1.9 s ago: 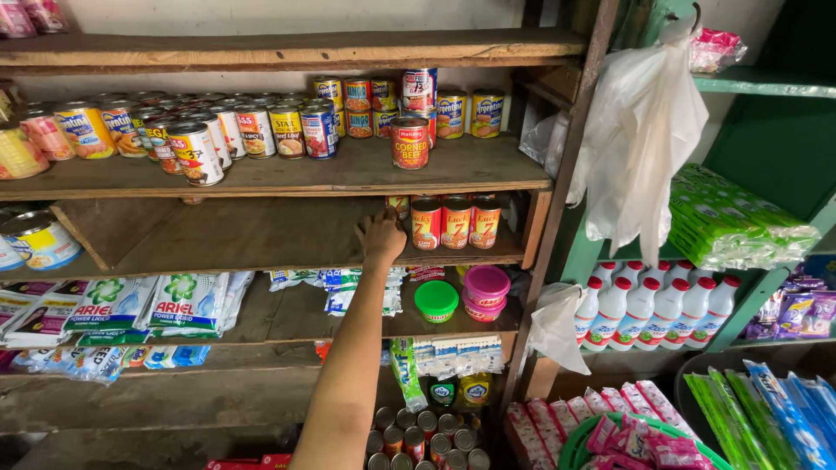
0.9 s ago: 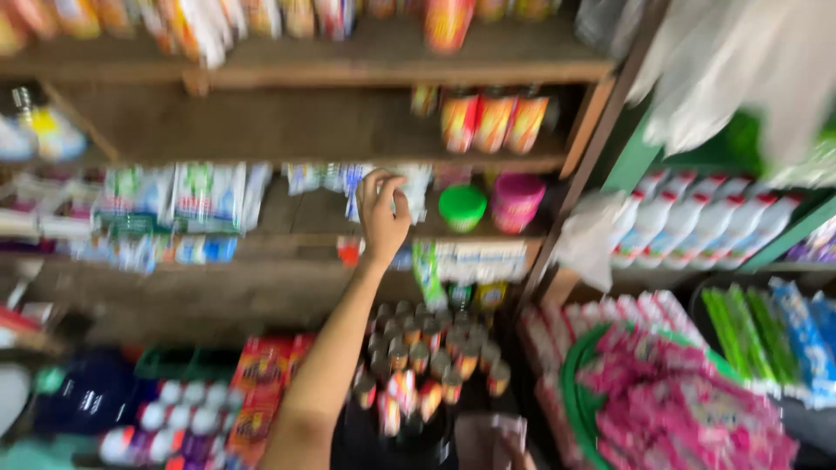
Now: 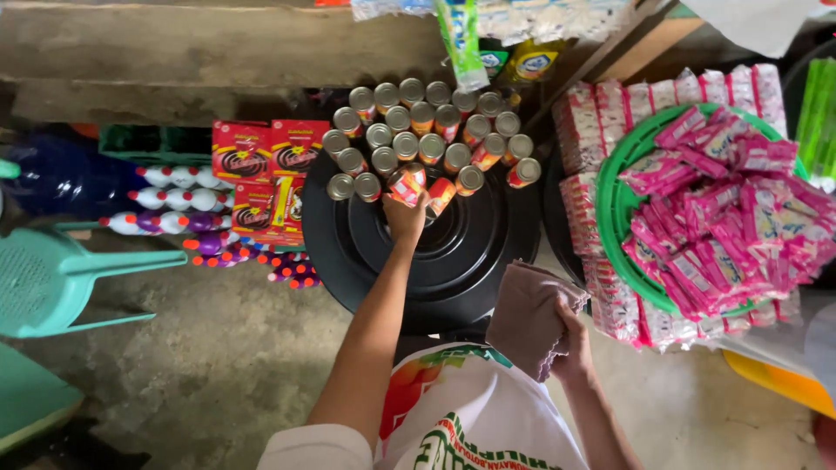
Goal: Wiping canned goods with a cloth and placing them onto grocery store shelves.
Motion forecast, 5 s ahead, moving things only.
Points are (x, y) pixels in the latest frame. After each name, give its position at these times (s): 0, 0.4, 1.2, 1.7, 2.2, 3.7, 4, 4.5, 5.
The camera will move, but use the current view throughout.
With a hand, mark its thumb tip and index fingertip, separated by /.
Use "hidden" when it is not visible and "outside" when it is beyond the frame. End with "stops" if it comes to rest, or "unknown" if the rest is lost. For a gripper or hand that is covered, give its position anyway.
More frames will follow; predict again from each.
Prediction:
pale mauve cloth: (533, 317) (537, 313) (376, 313) (302, 340) (227, 341) (240, 410) (197, 384) (178, 381) (215, 415)
red-orange Lucky 7 can: (406, 188) (400, 184) (357, 255) (274, 326) (235, 360) (212, 374) (223, 392) (234, 390) (188, 386)
left hand: (426, 193)/(394, 192) (411, 189)/(393, 184) (351, 268)/(386, 253) (257, 329)/(284, 295) (206, 356)/(228, 315) (205, 389)/(223, 345) (190, 387)/(206, 346) (184, 389)/(206, 347) (202, 393)/(220, 353)
right hand: (563, 305)/(540, 303) (565, 303)/(545, 293) (398, 343)/(355, 327) (324, 367)/(294, 325) (257, 358)/(208, 336) (274, 425)/(234, 437) (230, 402)/(188, 397) (215, 400)/(167, 391) (259, 433)/(209, 441)

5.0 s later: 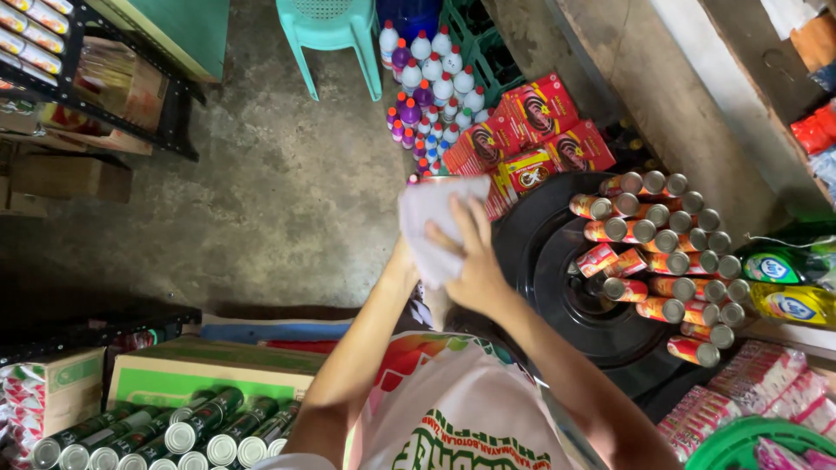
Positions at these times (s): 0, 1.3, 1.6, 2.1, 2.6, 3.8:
pale mauve cloth: (439, 225) (472, 203) (467, 228) (463, 239) (449, 231) (535, 271)
red-orange Lucky 7 can: (428, 183) (447, 228) (438, 240) (419, 203) (417, 196) (533, 235)
left hand: (425, 197)/(456, 190) (455, 244)/(444, 203) (449, 249)/(444, 210) (400, 199)/(429, 186) (398, 194)/(434, 184) (527, 255)/(534, 207)
right hand: (434, 267)/(423, 234) (471, 234)/(459, 204) (466, 256)/(458, 225) (459, 241)/(468, 211) (455, 264)/(445, 214) (565, 235)/(536, 222)

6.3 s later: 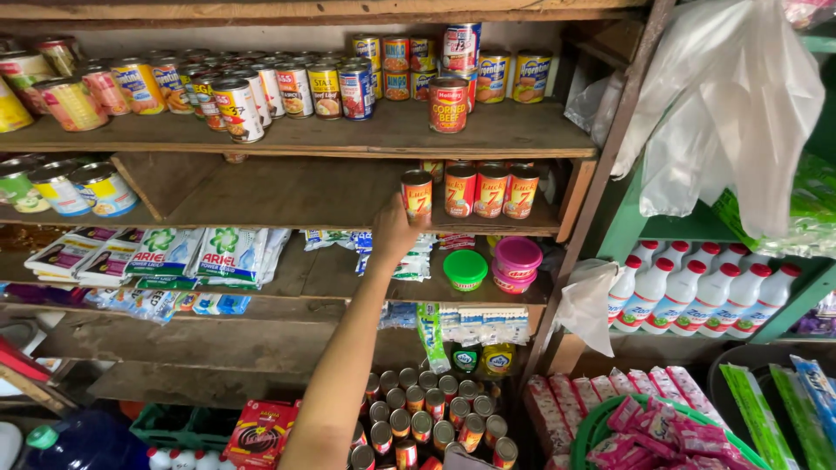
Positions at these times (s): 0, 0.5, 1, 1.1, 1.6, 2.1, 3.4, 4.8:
red-orange Lucky 7 can: (417, 197) (427, 182) (433, 181) (433, 179) (438, 190) hidden hidden hidden
left hand: (428, 217)/(409, 197) (435, 198)/(417, 184) (437, 198)/(419, 183) (437, 198)/(420, 181) (414, 230)/(405, 212) (404, 457)/(402, 451) outside outside

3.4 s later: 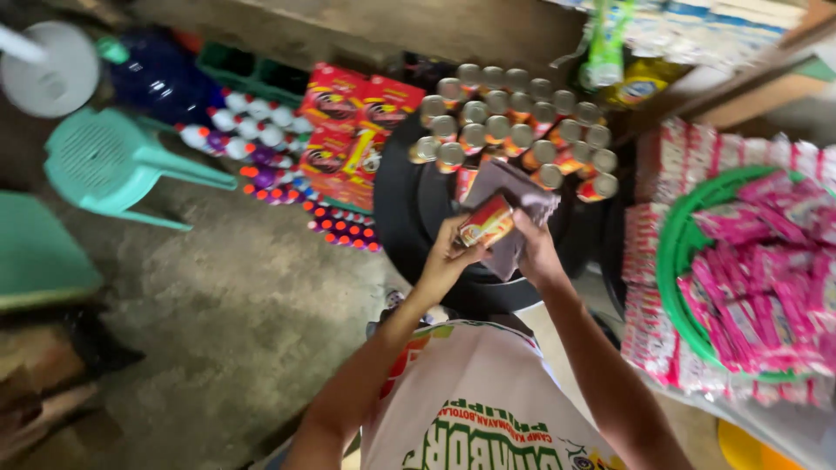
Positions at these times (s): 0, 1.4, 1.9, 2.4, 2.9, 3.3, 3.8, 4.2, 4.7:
pale mauve cloth: (515, 209) (187, 288) (171, 313) (177, 368) (208, 381) (196, 368) (204, 353) (238, 366) (254, 363)
red-orange Lucky 7 can: (485, 223) (280, 299) (250, 319) (250, 334) (249, 349) (249, 361) (255, 359) hidden hidden
left hand: (477, 242)/(469, 216) (243, 298)/(270, 275) (212, 324)/(226, 291) (191, 367)/(195, 332) (204, 371)/(208, 337) (214, 370)/(220, 335) (219, 361)/(230, 324) (242, 352)/(255, 312) (255, 329)/(255, 303)
right hand: (519, 215)/(510, 197) (217, 321)/(179, 285) (206, 334)/(168, 315) (224, 376)/(176, 372) (247, 381)/(200, 375) (239, 376)/(193, 378) (246, 365)/(201, 357) (289, 379)/(241, 386) (299, 367)/(251, 377)

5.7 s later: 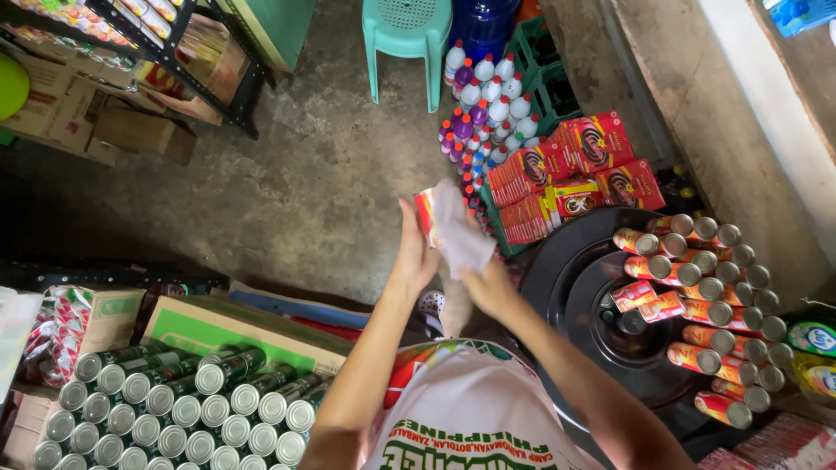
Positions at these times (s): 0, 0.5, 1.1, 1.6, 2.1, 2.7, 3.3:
pale mauve cloth: (460, 232) (477, 207) (474, 218) (487, 256) (491, 236) (474, 239) (522, 224)
red-orange Lucky 7 can: (427, 215) (448, 223) (463, 216) (475, 211) (464, 193) (463, 194) (495, 238)
left hand: (403, 203)/(448, 196) (466, 239)/(455, 196) (468, 248)/(471, 214) (473, 235)/(468, 196) (446, 194)/(466, 186) (440, 189)/(470, 188) (487, 240)/(502, 217)
right hand: (460, 258)/(455, 232) (490, 236)/(486, 199) (474, 246)/(470, 213) (509, 228)/(486, 219) (482, 259)/(495, 236) (466, 258)/(472, 235) (510, 244)/(526, 228)

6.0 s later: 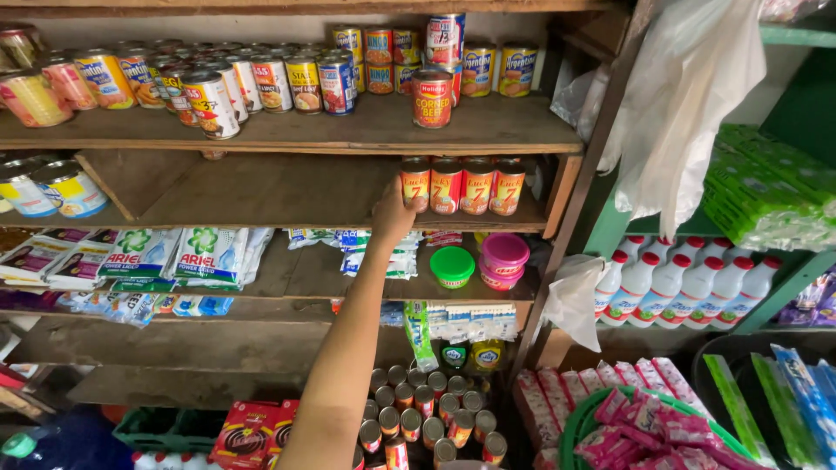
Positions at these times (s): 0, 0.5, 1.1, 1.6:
left hand: (422, 199)/(404, 174) (422, 216)/(393, 184) (421, 245)/(398, 217) (404, 317)/(394, 291)

